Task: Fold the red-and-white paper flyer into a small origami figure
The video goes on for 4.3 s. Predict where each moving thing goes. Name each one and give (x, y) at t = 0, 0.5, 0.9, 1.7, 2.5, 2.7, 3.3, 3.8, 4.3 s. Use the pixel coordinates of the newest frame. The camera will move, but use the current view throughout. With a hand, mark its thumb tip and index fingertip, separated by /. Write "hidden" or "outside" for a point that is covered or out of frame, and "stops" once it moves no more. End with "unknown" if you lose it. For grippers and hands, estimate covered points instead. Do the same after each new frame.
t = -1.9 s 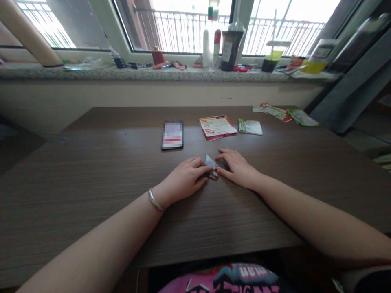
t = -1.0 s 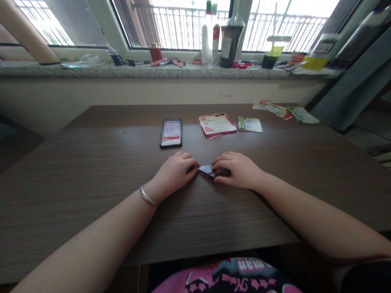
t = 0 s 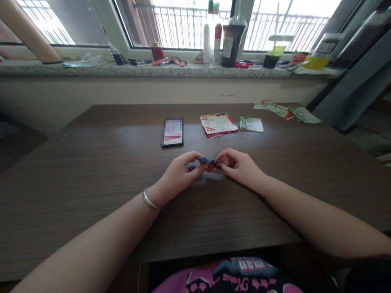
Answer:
right hand: (220, 166)/(218, 163) (215, 169)/(211, 168) (216, 167)/(213, 169) (216, 166)/(217, 168) (219, 166)/(219, 167) (220, 167)/(221, 168) (217, 166)/(213, 167) (217, 165)/(216, 166) (214, 167)/(217, 168)

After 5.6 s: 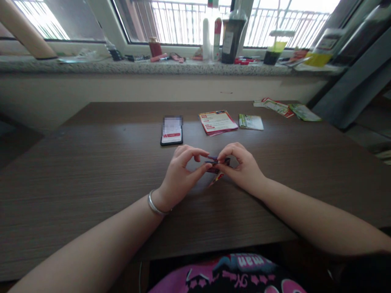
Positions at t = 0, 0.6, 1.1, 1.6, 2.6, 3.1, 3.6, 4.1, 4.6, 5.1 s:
folded red-and-white paper flyer: (216, 167) (215, 166) (214, 168) (215, 165) (208, 170) (204, 172) (212, 157) (209, 160) (208, 156) (208, 159)
left hand: (211, 164)/(209, 157) (212, 165)/(212, 164) (211, 165)/(213, 166) (201, 160)/(205, 146) (212, 162)/(210, 164) (206, 157)/(202, 169) (212, 165)/(206, 172) (212, 164)/(213, 167) (208, 159)/(209, 161) (211, 165)/(206, 146)
right hand: (216, 163)/(220, 163) (214, 165)/(217, 167) (213, 167)/(217, 168) (216, 157)/(220, 158) (209, 167)/(210, 161) (206, 173)/(210, 170) (215, 157)/(220, 153) (211, 164)/(215, 161) (211, 171)/(210, 158) (215, 160)/(214, 161)

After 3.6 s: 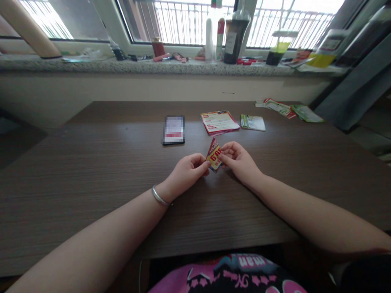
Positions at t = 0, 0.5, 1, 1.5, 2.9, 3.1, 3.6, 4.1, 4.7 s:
folded red-and-white paper flyer: (214, 155) (211, 158) (210, 154) (210, 158) (213, 162) stops
left hand: (214, 164)/(208, 170) (215, 162)/(215, 165) (210, 157)/(211, 160) (213, 164)/(208, 145) (213, 165)/(210, 165) (214, 165)/(210, 166) (213, 166)/(210, 165) (214, 166)/(210, 165) (214, 163)/(212, 160)
right hand: (217, 155)/(222, 152) (213, 162)/(217, 160) (213, 170)/(212, 156) (217, 159)/(216, 160) (218, 163)/(217, 160) (218, 163)/(217, 160) (219, 163)/(221, 164) (219, 165)/(222, 166) (221, 163)/(222, 158)

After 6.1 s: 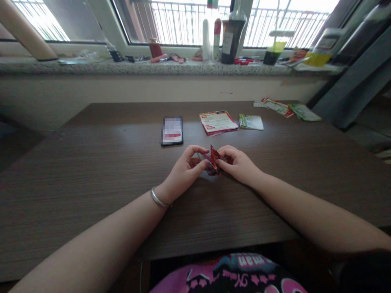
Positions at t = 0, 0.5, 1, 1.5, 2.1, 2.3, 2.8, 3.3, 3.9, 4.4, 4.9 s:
left hand: (210, 162)/(206, 155) (213, 167)/(210, 155) (213, 167)/(214, 161) stops

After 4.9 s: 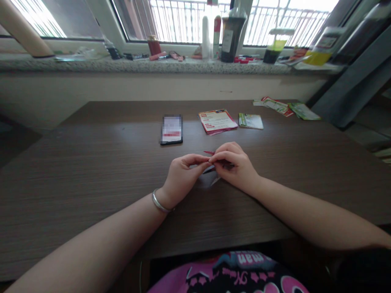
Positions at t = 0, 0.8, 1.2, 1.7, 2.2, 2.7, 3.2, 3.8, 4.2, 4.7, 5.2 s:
right hand: (216, 163)/(210, 163) (215, 162)/(212, 164) (215, 162)/(214, 164) (215, 161)/(217, 163) (214, 162)/(216, 163) (213, 163)/(217, 164) (213, 160)/(221, 162) (214, 160)/(219, 159) (214, 161)/(216, 162) (216, 160)/(216, 164) (217, 161)/(220, 162)

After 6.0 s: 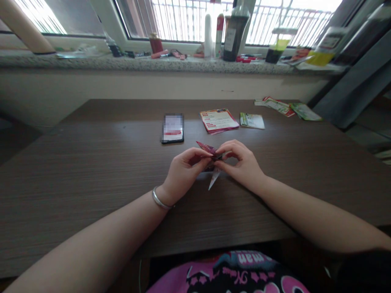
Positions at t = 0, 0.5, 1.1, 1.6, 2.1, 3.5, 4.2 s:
folded red-and-white paper flyer: (213, 163) (212, 164) (214, 165) (214, 166) (214, 166) (214, 169) (212, 172)

